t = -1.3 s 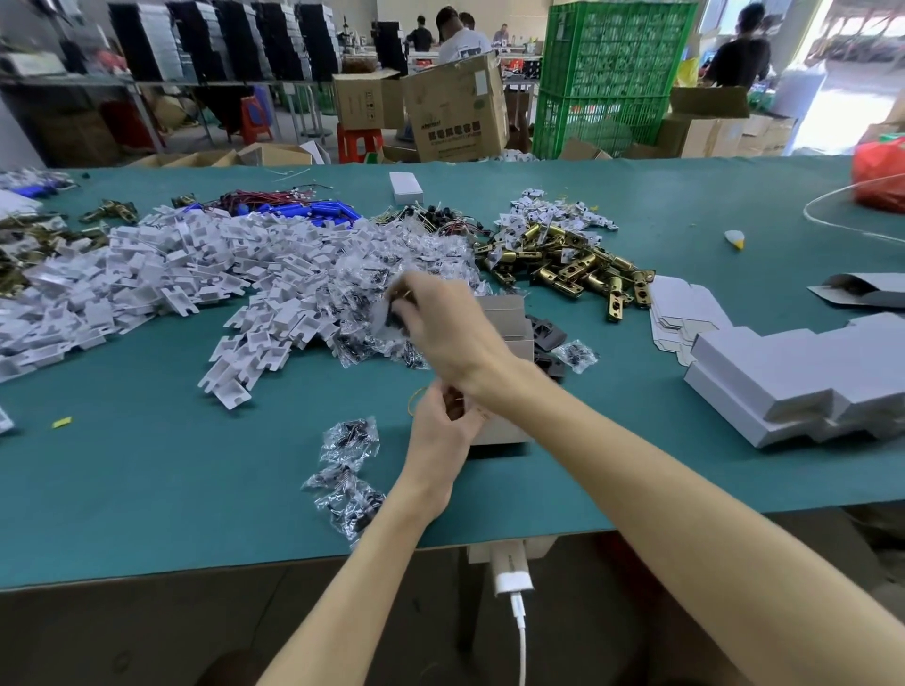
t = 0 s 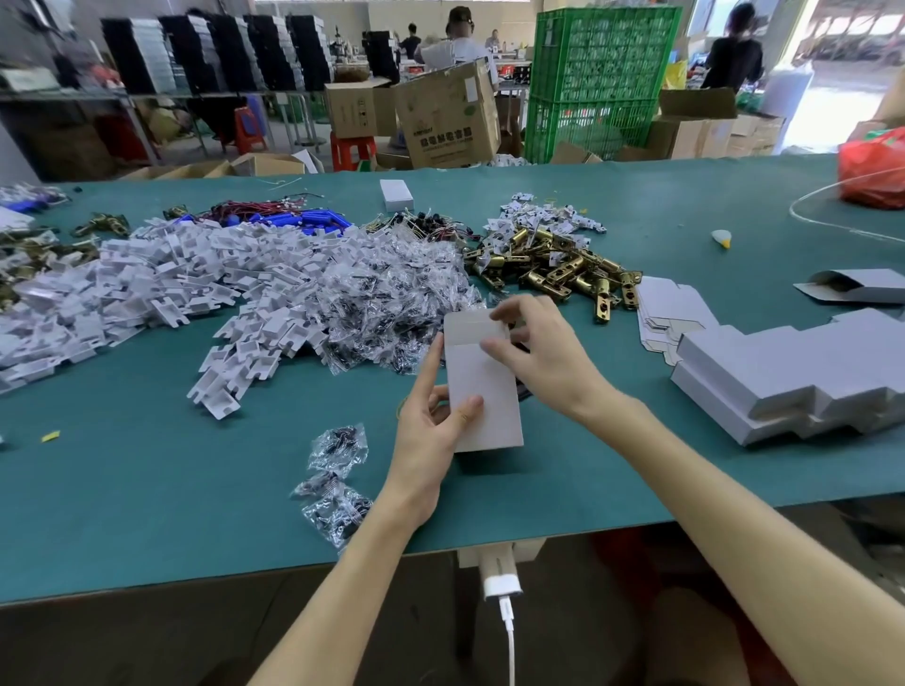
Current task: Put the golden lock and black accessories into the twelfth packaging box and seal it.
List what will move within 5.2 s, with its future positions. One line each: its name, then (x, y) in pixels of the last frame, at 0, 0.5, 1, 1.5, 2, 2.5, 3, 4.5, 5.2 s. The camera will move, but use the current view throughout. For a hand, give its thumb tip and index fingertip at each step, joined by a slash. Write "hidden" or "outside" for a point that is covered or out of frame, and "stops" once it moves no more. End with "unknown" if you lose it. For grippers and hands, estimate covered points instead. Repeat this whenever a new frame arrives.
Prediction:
small white cardboard box: (482, 390) (479, 404) (493, 432) (496, 442) (496, 449) (492, 457) (491, 458) (481, 451) (493, 450)
left hand: (482, 393)/(442, 333) (474, 385)/(446, 349) (460, 384)/(452, 388) (464, 384)/(452, 356) (467, 378)/(472, 392) (469, 388)/(464, 397) (467, 387)/(464, 400) (461, 390)/(463, 387) (468, 387)/(480, 384)
right hand: (484, 340)/(492, 319) (491, 369)/(500, 349) (495, 377)/(498, 380) (499, 375)/(493, 393) (497, 373)/(494, 388) (493, 388)/(483, 384) (506, 400)/(481, 374) (486, 401)/(478, 393) (497, 392)/(496, 378)

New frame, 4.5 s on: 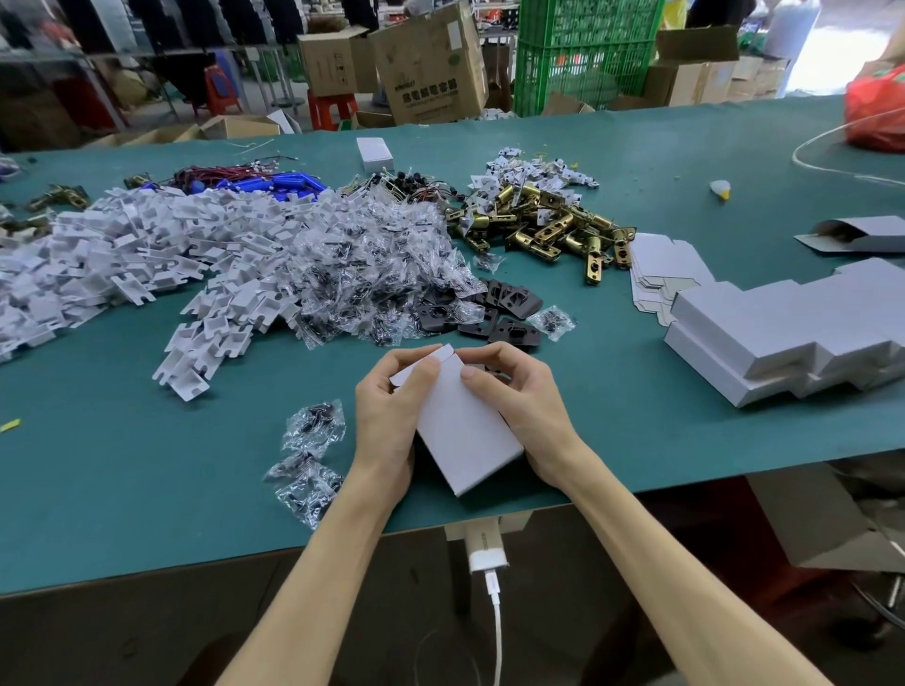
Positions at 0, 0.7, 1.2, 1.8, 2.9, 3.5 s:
small white cardboard box: (461, 424) (475, 423) (476, 425) (478, 421) (583, 373) (676, 358)
left hand: (439, 361)/(441, 358) (447, 358)/(461, 353) (446, 362)/(460, 360) (445, 363)/(461, 360) (433, 359)/(460, 363) (446, 363)/(470, 368)
right hand: (466, 371)/(458, 363) (479, 362)/(477, 347) (479, 362)/(477, 361) (483, 359)/(483, 356) (567, 388)/(580, 325) (594, 361)/(590, 329)

